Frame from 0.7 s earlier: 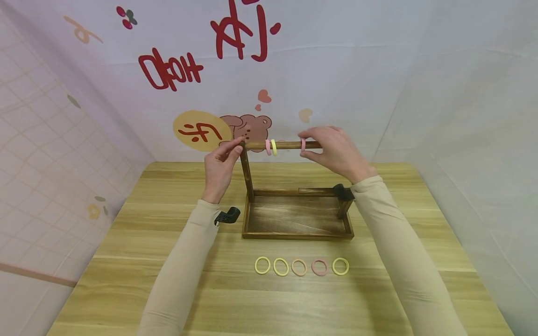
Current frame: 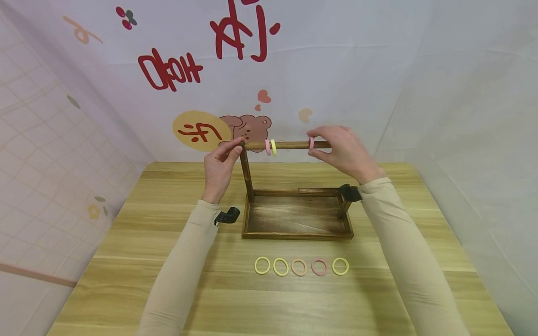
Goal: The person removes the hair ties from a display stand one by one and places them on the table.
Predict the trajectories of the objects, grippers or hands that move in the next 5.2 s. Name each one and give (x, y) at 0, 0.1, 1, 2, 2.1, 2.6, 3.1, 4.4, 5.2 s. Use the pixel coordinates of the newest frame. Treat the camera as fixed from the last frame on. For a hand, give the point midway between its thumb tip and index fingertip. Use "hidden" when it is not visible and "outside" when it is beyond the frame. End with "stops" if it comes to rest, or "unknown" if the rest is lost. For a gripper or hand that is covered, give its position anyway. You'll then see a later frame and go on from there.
pink hair tie: (312, 144) (313, 144) (322, 143) (334, 144) (335, 144) (340, 144) (343, 149) (358, 179) (353, 209)
right hand: (309, 145) (310, 145) (320, 144) (331, 144) (333, 143) (337, 145) (343, 148) (359, 184) (352, 212)

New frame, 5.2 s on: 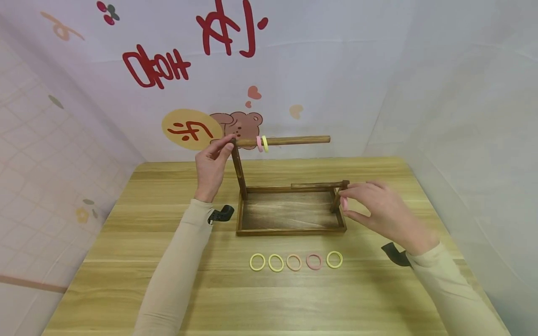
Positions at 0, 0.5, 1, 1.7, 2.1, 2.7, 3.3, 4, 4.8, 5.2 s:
pink hair tie: (345, 203) (344, 225) (348, 240) (350, 253) (351, 257) stops
right hand: (344, 206) (346, 229) (351, 242) (350, 252) (350, 258) (350, 263) (350, 262) (344, 245) (323, 187) (306, 166)

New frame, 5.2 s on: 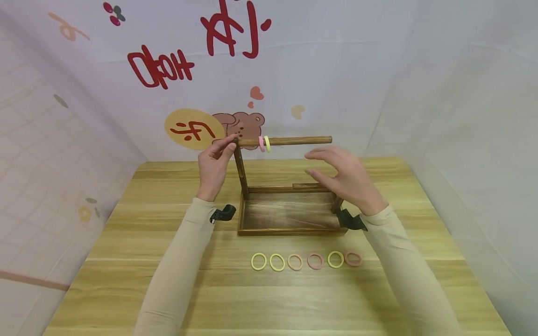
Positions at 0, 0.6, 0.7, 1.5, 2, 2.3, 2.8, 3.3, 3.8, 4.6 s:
yellow hair tie: (267, 144) (267, 144) (267, 144) (267, 144) (267, 145) (267, 145) (267, 145) (272, 143) (284, 140) (303, 139)
right hand: (308, 166) (290, 150) (287, 149) (269, 142) (264, 144) (264, 145) (263, 146) (270, 143) (282, 142) (300, 140)

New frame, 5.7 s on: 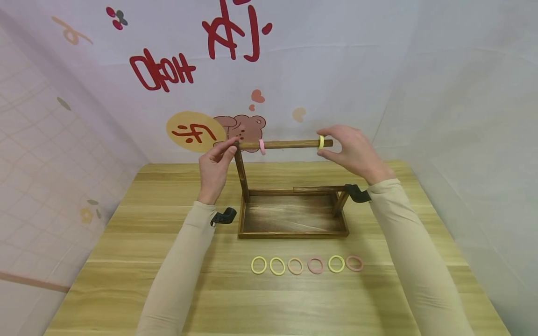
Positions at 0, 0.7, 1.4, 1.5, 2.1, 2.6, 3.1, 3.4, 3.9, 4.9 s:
yellow hair tie: (322, 142) (334, 142) (343, 149) (344, 151) (350, 166) (355, 182) (362, 196) (363, 211) (364, 228) (373, 252)
right hand: (319, 143) (332, 143) (343, 151) (343, 152) (350, 168) (356, 184) (362, 199) (364, 213) (365, 229) (374, 254)

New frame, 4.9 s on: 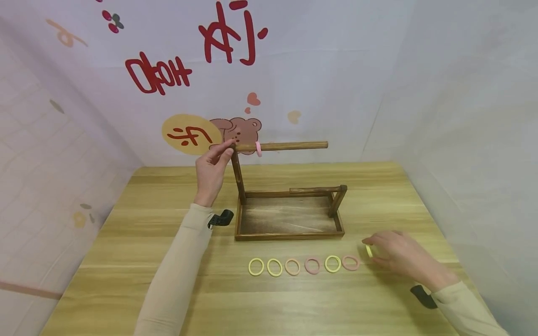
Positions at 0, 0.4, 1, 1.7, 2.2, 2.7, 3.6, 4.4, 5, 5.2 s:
yellow hair tie: (368, 251) (367, 258) (369, 260) stops
right hand: (370, 253) (366, 261) (368, 264) (365, 264) (362, 248) (351, 233) (312, 190) (289, 159) (271, 151) (265, 149)

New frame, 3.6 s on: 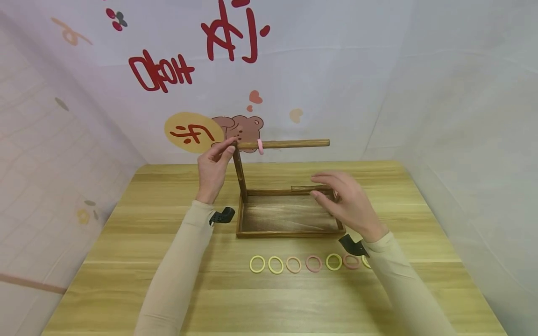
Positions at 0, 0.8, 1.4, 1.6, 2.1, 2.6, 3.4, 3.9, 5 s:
pink hair tie: (261, 147) (261, 147) (261, 147) (261, 147) (261, 147) (260, 147) (260, 147) (268, 147) (297, 143)
right hand: (313, 188) (290, 157) (272, 148) (266, 147) (258, 148) (257, 148) (257, 148) (266, 146) (294, 145)

